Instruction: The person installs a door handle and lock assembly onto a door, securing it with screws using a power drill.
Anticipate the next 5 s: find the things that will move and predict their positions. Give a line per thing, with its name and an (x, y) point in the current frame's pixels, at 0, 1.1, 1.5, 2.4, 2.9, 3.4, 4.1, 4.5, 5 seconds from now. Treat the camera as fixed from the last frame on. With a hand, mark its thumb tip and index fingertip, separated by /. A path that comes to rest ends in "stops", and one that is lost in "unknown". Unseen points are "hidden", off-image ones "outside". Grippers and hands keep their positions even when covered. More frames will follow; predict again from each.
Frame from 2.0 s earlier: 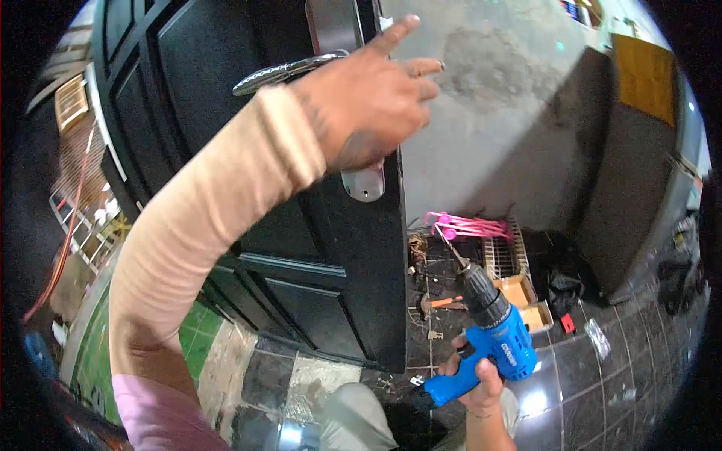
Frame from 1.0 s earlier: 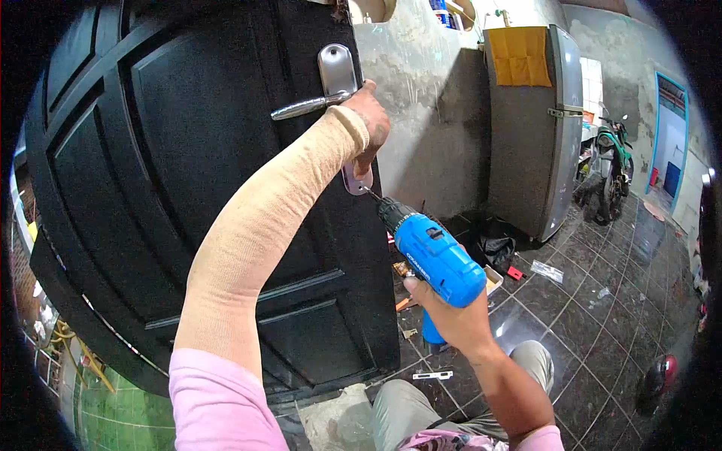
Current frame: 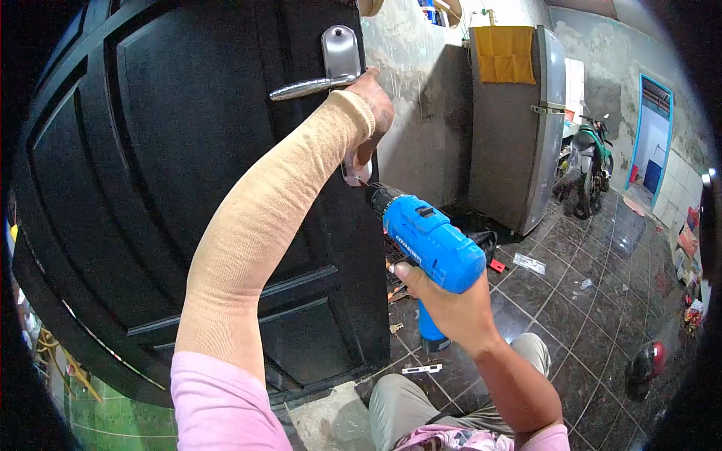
blue cordless drill: (431, 240) (437, 253) (436, 249) (494, 249) (477, 235) (462, 233) (461, 261) (462, 263) (466, 239)
black and brown panelled door with lever handle: (203, 180) (203, 192) (204, 190) (214, 195) (214, 195) (214, 195) (214, 195) (231, 218) (225, 243)
left hand: (358, 165)/(360, 127) (361, 171)/(373, 130) (356, 166)/(376, 128) (365, 192)/(369, 177) (369, 175)/(370, 173) (403, 207)/(403, 206) (411, 290)/(392, 272) (393, 278)/(378, 261) (421, 337)/(400, 314)
right hand: (400, 267)/(416, 246) (404, 286)/(421, 263) (402, 281)/(417, 262) (482, 265)/(480, 257) (474, 247)/(468, 241) (465, 237)/(456, 241) (461, 264)/(456, 271) (465, 267)/(456, 273) (469, 245)/(459, 252)

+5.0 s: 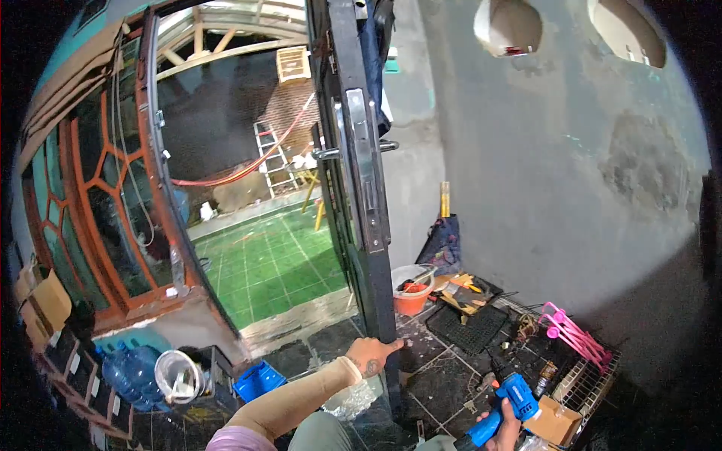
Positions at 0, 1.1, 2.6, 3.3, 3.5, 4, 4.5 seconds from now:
blue cordless drill: (516, 397) (426, 372) (412, 328) (412, 321) (417, 320) (412, 296) (392, 253)
black and brown panelled door with lever handle: (355, 203) (299, 240) (300, 227) stops
small silver screw: hidden hidden (322, 296) (316, 293) (319, 294) (318, 274) (292, 248)
left hand: (377, 357)/(401, 342) (317, 370)/(321, 357) (324, 296)/(328, 293) (316, 296)/(312, 282) (319, 300)/(313, 279) (311, 275)/(312, 265) (296, 252)/(304, 244)
right hand: (502, 400)/(499, 395) (414, 388)/(411, 372) (409, 351)/(397, 330) (409, 345)/(395, 318) (415, 342)/(398, 320) (412, 317)/(394, 301) (390, 271)/(378, 264)

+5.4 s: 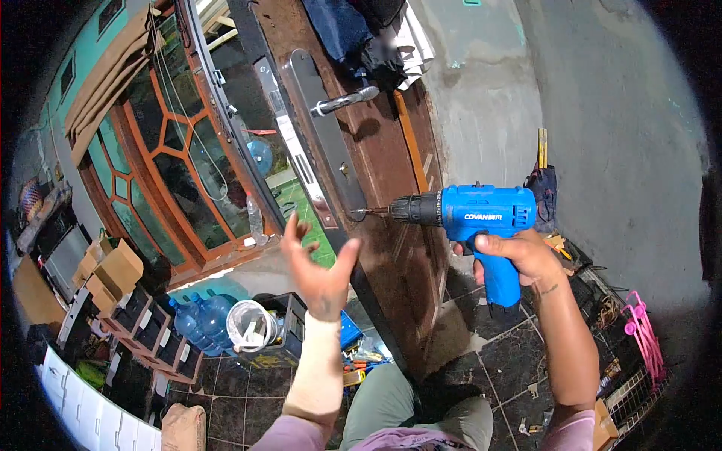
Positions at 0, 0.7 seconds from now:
left hand: (349, 240)/(298, 218) (366, 214)/(328, 209)

